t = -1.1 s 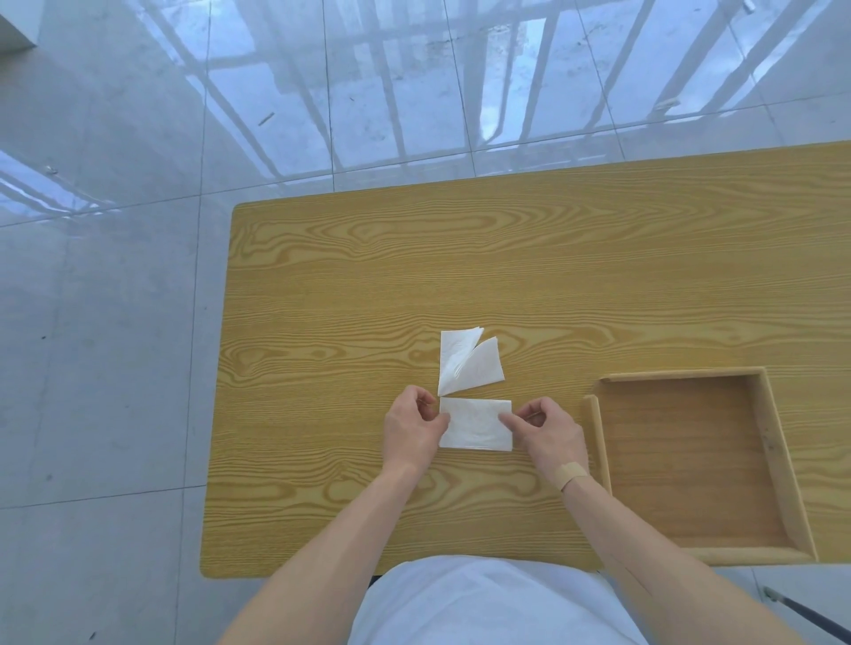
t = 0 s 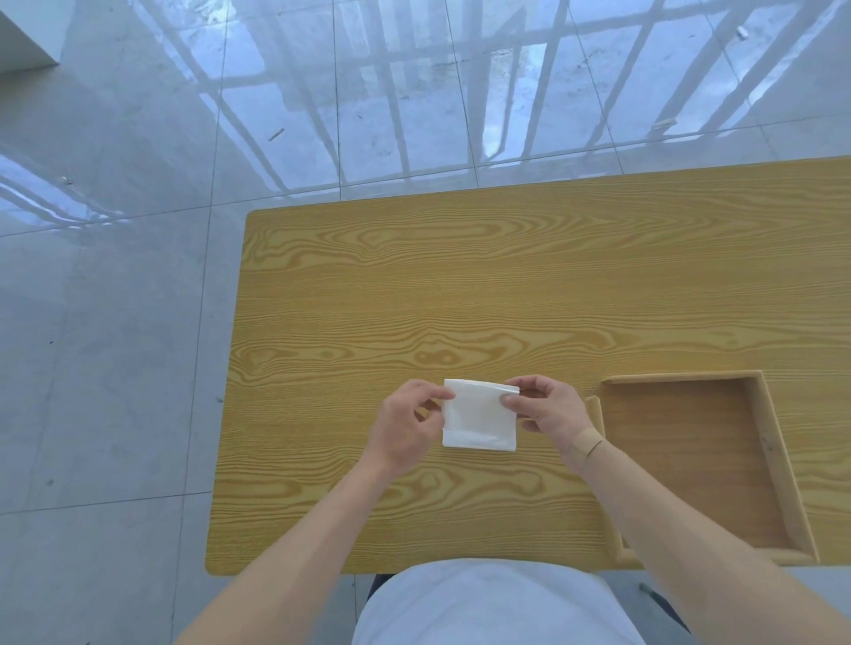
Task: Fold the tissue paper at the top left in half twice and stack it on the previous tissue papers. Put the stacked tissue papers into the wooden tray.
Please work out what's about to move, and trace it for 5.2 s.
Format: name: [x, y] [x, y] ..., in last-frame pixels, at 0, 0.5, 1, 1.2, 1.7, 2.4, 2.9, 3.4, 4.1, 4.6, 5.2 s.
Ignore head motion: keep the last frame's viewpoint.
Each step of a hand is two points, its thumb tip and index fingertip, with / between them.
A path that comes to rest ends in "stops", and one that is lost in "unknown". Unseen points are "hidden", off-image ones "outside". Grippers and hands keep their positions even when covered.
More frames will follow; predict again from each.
folded white tissue: [480, 414] [480, 432] [480, 427] [479, 426] [480, 425] hidden hidden hidden hidden hidden hidden
stack of folded white tissues: [480, 422] [480, 422] [480, 422] [480, 422] [480, 422] [480, 422] [480, 422] [478, 427] [470, 460] [472, 470] [646, 560]
left hand: [435, 411]/[452, 400] [449, 422]/[441, 417] [447, 415]/[442, 413] [445, 415]/[441, 413] [447, 411]/[442, 413] [477, 458]/[462, 409] [469, 424]/[465, 390] [449, 410]/[455, 397] [441, 458]/[447, 448] [444, 462]/[445, 459] [603, 527]/[606, 522]
right hand: [502, 401]/[506, 390] [504, 420]/[512, 407] [509, 411]/[515, 413] [509, 407]/[513, 411] [508, 401]/[513, 403] [479, 463]/[488, 412] [492, 429]/[498, 388] [497, 428]/[496, 404] [494, 478]/[494, 463] [498, 481]/[502, 476] [687, 584]/[692, 576]

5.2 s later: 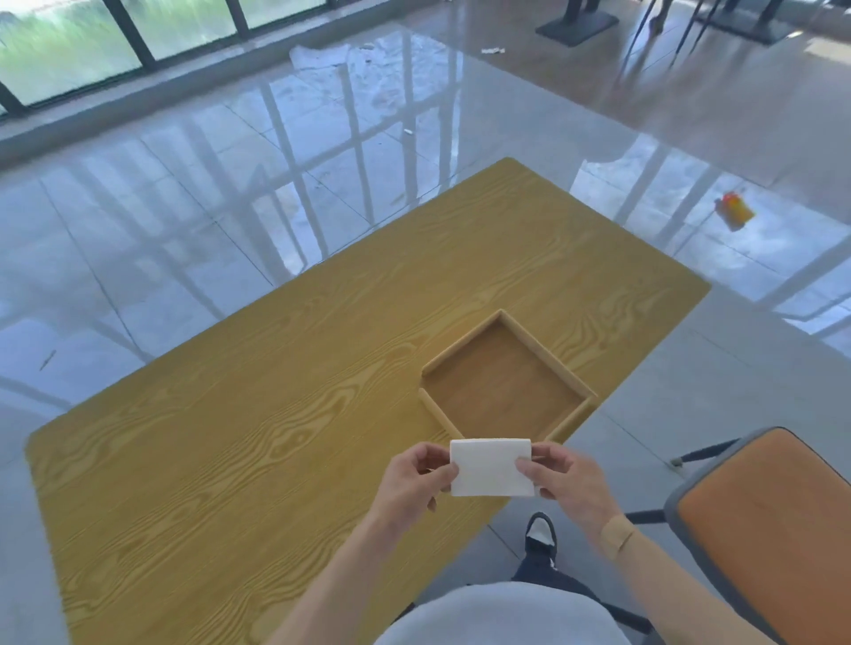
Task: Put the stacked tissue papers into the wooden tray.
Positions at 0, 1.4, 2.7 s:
stack of folded white tissues: [491, 467] [522, 406] [517, 410]
left hand: [457, 468]/[457, 464] [500, 420]/[499, 416] [513, 446]/[477, 412]
right hand: [521, 462]/[521, 455] [536, 386]/[535, 387] [557, 412]/[519, 379]

